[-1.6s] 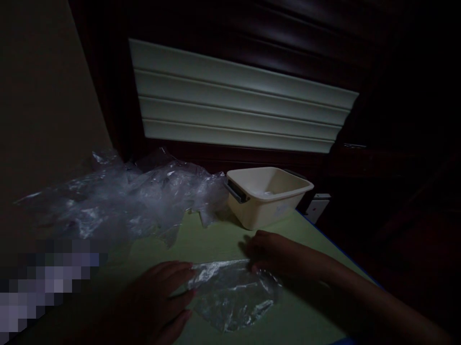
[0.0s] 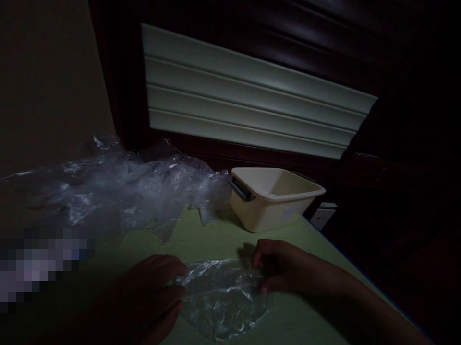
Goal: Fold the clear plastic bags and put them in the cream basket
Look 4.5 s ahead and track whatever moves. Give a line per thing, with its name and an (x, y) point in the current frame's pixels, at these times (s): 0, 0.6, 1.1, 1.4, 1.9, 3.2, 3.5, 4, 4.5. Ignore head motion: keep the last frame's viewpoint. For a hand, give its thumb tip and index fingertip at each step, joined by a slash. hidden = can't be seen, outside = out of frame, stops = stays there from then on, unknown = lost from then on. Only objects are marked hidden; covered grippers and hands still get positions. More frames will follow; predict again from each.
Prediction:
clear plastic bag: (222, 295) (218, 291) (217, 295) (216, 303) (208, 296) (220, 303) (220, 302) (212, 304) (212, 306)
left hand: (169, 294)/(184, 297) (176, 277)/(184, 257) unknown
right hand: (257, 298)/(256, 272) (249, 286)/(236, 252) (248, 294)/(233, 260) (248, 300)/(236, 276) (241, 298)/(227, 253) (256, 301)/(236, 274) (263, 293)/(237, 252) (243, 295)/(215, 278) (234, 288)/(239, 303)

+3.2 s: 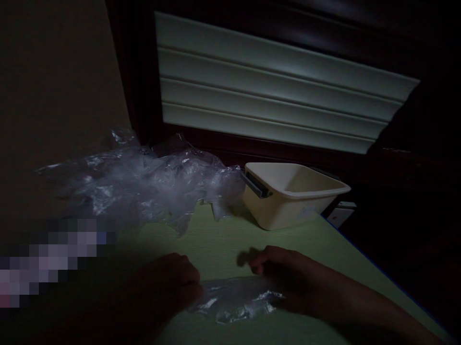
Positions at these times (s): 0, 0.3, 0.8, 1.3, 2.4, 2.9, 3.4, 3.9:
clear plastic bag: (236, 299) (236, 298) (229, 299) (229, 302) (230, 303) (233, 300) (240, 298) (215, 278)
left hand: (182, 286)/(200, 302) (187, 286)/(198, 303) (191, 283)/(197, 304) (192, 310)/(216, 307) (190, 336)/(204, 326) outside/(209, 326) outside/(207, 332) outside/(200, 317)
right hand: (274, 300)/(253, 271) (282, 292)/(254, 249) (260, 293)/(231, 273) (253, 286)/(256, 300) (268, 318)/(239, 288) outside/(214, 293) (283, 337)/(270, 271) outside/(203, 277)

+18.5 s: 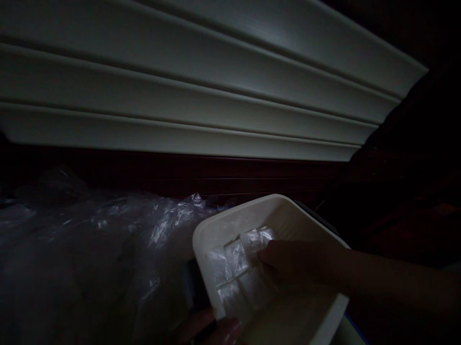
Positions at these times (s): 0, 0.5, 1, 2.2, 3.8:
cream plastic basket: hidden (264, 271) (290, 278) (274, 282) (274, 282)
clear plastic bag: hidden hidden hidden (37, 317) outside
right hand: (274, 274)/(265, 279) (265, 249)/(261, 247) (183, 327)/(184, 301) (32, 276)/(51, 244) unknown

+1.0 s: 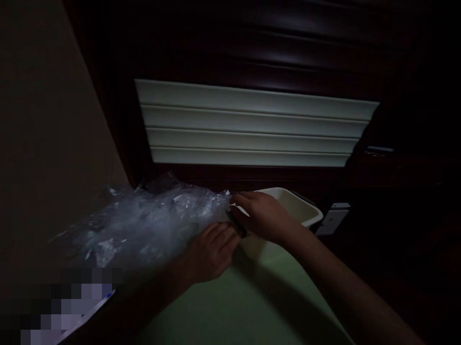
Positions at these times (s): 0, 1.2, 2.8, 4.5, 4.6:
cream plastic basket: (279, 218) (274, 226) stops
clear plastic bag: hidden (171, 226) (185, 260) (186, 306) (186, 302)
left hand: (228, 246)/(240, 236) (172, 245)/(172, 238) (165, 243)/(168, 238) unknown
right hand: (233, 208)/(232, 208) (171, 209)/(174, 200) (189, 340)/(193, 302) (234, 249)/(225, 256) (227, 253)/(224, 263)

